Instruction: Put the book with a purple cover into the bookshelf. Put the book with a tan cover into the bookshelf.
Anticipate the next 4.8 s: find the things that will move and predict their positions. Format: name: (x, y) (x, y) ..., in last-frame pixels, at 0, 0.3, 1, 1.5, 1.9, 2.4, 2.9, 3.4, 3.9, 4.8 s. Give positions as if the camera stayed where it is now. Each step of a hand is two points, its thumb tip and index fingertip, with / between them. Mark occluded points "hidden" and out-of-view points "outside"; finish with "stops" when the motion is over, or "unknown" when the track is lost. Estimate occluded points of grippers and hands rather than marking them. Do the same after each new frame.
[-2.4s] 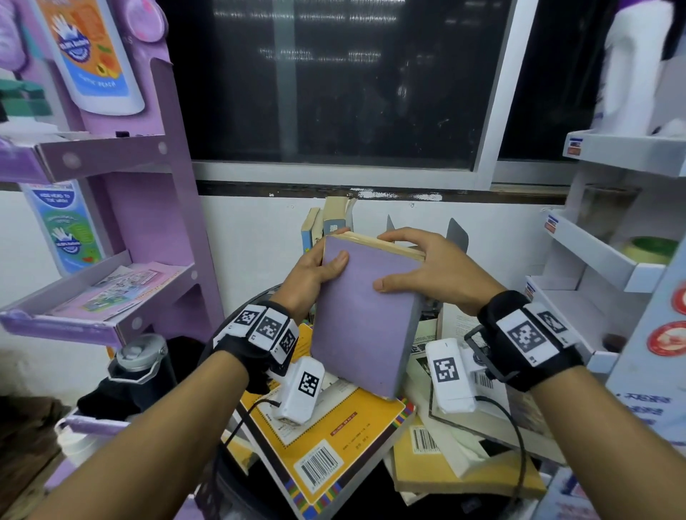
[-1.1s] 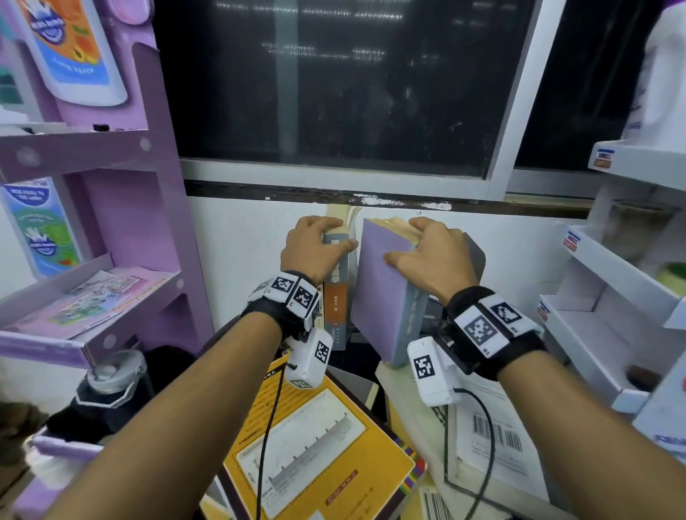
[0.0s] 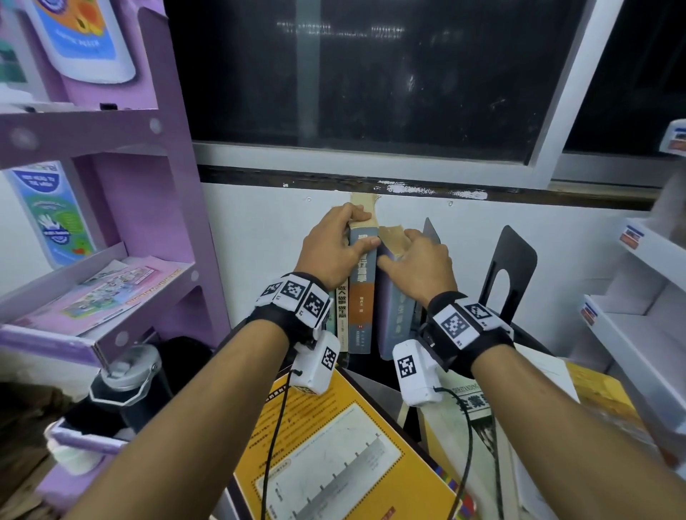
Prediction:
purple book with blue spine: (394, 300) (393, 304) (388, 303) (385, 301) (387, 300) (415, 307) stops
tan patterned book with white band: (579, 413) (579, 413) (579, 413) (579, 413) (579, 413) (579, 413) (579, 413) (650, 514) outside (671, 428)
left hand: (376, 236)/(366, 217) (376, 236)/(366, 219) (378, 236)/(367, 217) (375, 236)/(366, 217) (375, 239)/(367, 217) (378, 240)/(379, 223) (492, 337)/(473, 302) (562, 400)/(510, 354) (553, 428)/(555, 416) (542, 356)/(495, 263)
right hand: (380, 256)/(395, 251) (375, 272)/(399, 236) (360, 288)/(384, 245) (359, 286)/(385, 240) (361, 283)/(389, 236) (401, 299)/(416, 246) (523, 360)/(523, 324) (616, 437)/(609, 388) (613, 450)/(609, 427) (595, 353)/(660, 265)

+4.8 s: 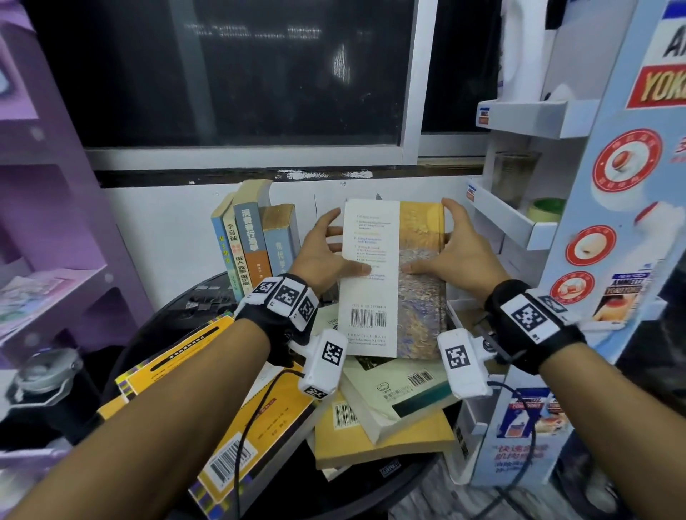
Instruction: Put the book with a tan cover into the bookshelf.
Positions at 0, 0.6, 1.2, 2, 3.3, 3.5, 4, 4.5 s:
tan patterned book with white band: (394, 279) (397, 279) (372, 284) (334, 250) (318, 203) (314, 197) (305, 216) (300, 241)
left hand: (371, 272)/(342, 214) (369, 222)/(352, 200) (340, 220)/(339, 195) (290, 210)/(295, 196) (289, 227)/(287, 204) (290, 227)/(283, 215) (282, 225)/(279, 213) (285, 227)/(280, 214)
right hand: (404, 263)/(441, 199) (400, 229)/(428, 197) (393, 243)/(377, 206) (332, 198)/(349, 172) (312, 147)/(332, 123) (305, 142)/(325, 117) (303, 165)/(318, 153) (286, 196)/(302, 187)

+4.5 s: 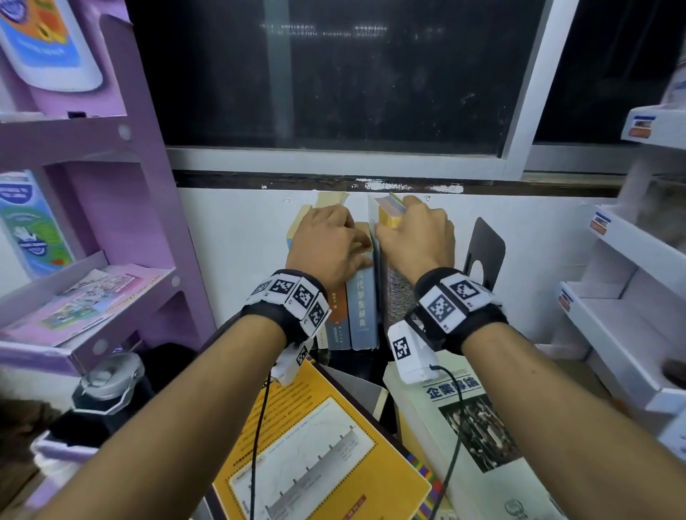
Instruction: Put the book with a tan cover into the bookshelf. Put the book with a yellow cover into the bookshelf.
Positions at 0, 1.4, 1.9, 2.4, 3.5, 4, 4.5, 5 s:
tan patterned book with white band: (394, 277) (390, 284) (387, 285) (382, 276) (394, 320) (375, 428) stops
left hand: (375, 257)/(369, 239) (364, 264)/(349, 207) (364, 264)/(348, 208) (365, 263)/(350, 207) (339, 274)/(332, 221) (302, 343)/(296, 300) (274, 432)/(262, 370) (266, 435)/(266, 388)
right hand: (382, 221)/(400, 210) (383, 297)/(398, 222) (384, 289)/(398, 222) (381, 286)/(395, 221) (393, 278)/(400, 230) (342, 335)/(351, 286) (300, 436)/(324, 387) (307, 458)/(315, 385)

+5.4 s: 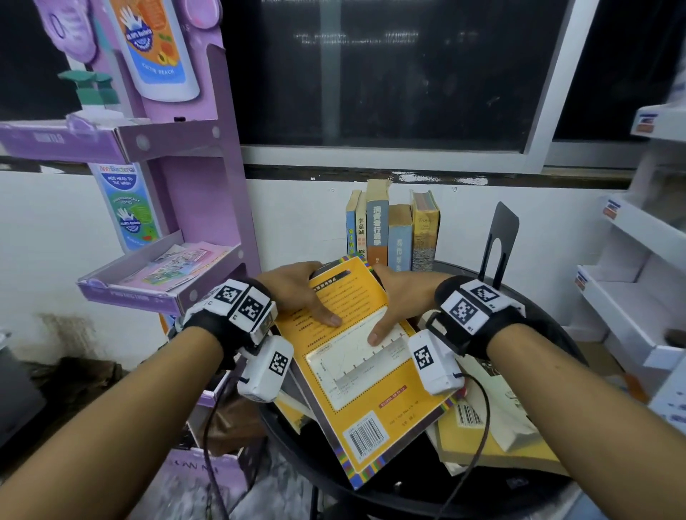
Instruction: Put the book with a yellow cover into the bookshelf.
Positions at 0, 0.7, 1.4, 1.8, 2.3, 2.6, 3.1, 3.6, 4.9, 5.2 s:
yellow book with striped border: (356, 365) (358, 278) (362, 281) (358, 280) (372, 284) (414, 274) (514, 245) (511, 220) (452, 229) (451, 226)
left hand: (337, 325)/(336, 289) (354, 252)/(351, 203) (354, 228)/(338, 202) (337, 218)/(313, 194) (345, 207)/(338, 190) (384, 184)/(381, 174) (425, 179)/(424, 167) (450, 206)/(439, 191) (442, 237)/(431, 196) (439, 240)/(430, 198)
right hand: (371, 341)/(365, 282) (374, 266)/(385, 205) (389, 229)/(401, 198) (386, 227)/(402, 200) (390, 229)/(383, 187) (426, 203)/(424, 166) (510, 177)/(518, 146) (504, 165)/(520, 137) (445, 196)/(451, 187) (438, 195)/(445, 189)

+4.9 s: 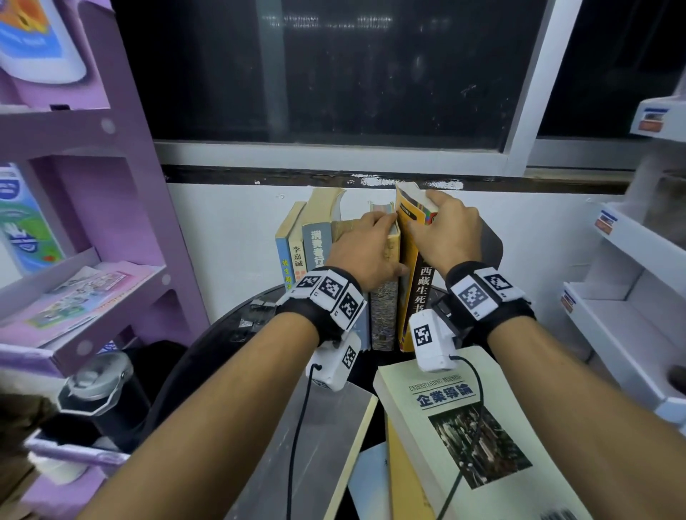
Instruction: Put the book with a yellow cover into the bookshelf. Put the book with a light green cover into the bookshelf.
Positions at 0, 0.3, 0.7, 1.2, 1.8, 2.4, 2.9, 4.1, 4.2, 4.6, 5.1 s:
yellow book with striped border: (414, 279) (412, 279) (415, 280) (415, 283) (437, 306) stops
light green book: (477, 445) (477, 445) (477, 445) (477, 445) (477, 445) (477, 445) (485, 441) (481, 413) (476, 400) (457, 335) (444, 336)
left hand: (407, 268)/(393, 213) (403, 272)/(392, 216) (406, 279)/(392, 213) (404, 274)/(394, 213) (406, 276)/(394, 225) (411, 337)/(390, 303) (421, 382)/(389, 363) (431, 353)/(406, 318) (434, 338)/(405, 301) (423, 269)/(410, 240) (395, 250)/(388, 237)
right hand: (409, 216)/(418, 203) (400, 216)/(410, 205) (406, 259)/(414, 196) (404, 258)/(413, 197) (415, 266)/(429, 206) (466, 357)/(477, 314) (476, 401)/(490, 361) (500, 399)/(508, 332) (499, 388)/(512, 314) (484, 330)/(523, 277) (488, 292)/(522, 255)

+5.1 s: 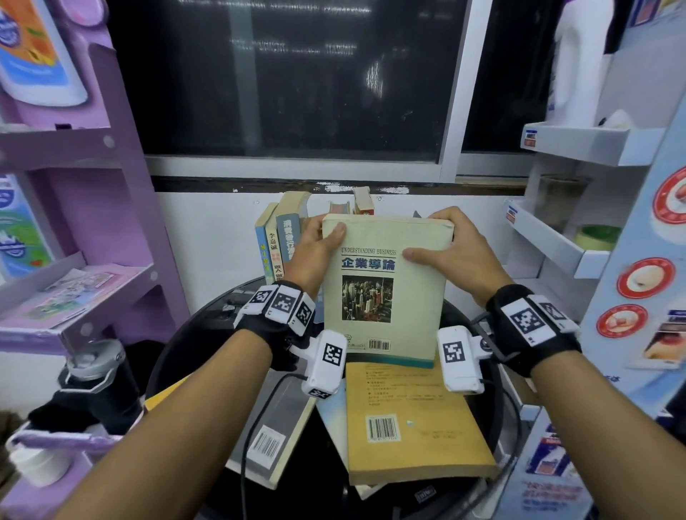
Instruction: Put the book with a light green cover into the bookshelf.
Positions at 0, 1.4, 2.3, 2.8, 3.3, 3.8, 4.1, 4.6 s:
light green book: (384, 289) (430, 293) (396, 249) (384, 257) (377, 257) stops
left hand: (344, 225)/(340, 219) (374, 215)/(369, 199) (375, 217)/(370, 194) (373, 217)/(371, 195) stops
right hand: (406, 250)/(428, 225) (435, 235)/(442, 201) (400, 209)/(413, 187) (382, 220)/(391, 199) (371, 235)/(377, 199) (366, 258)/(374, 203) stops

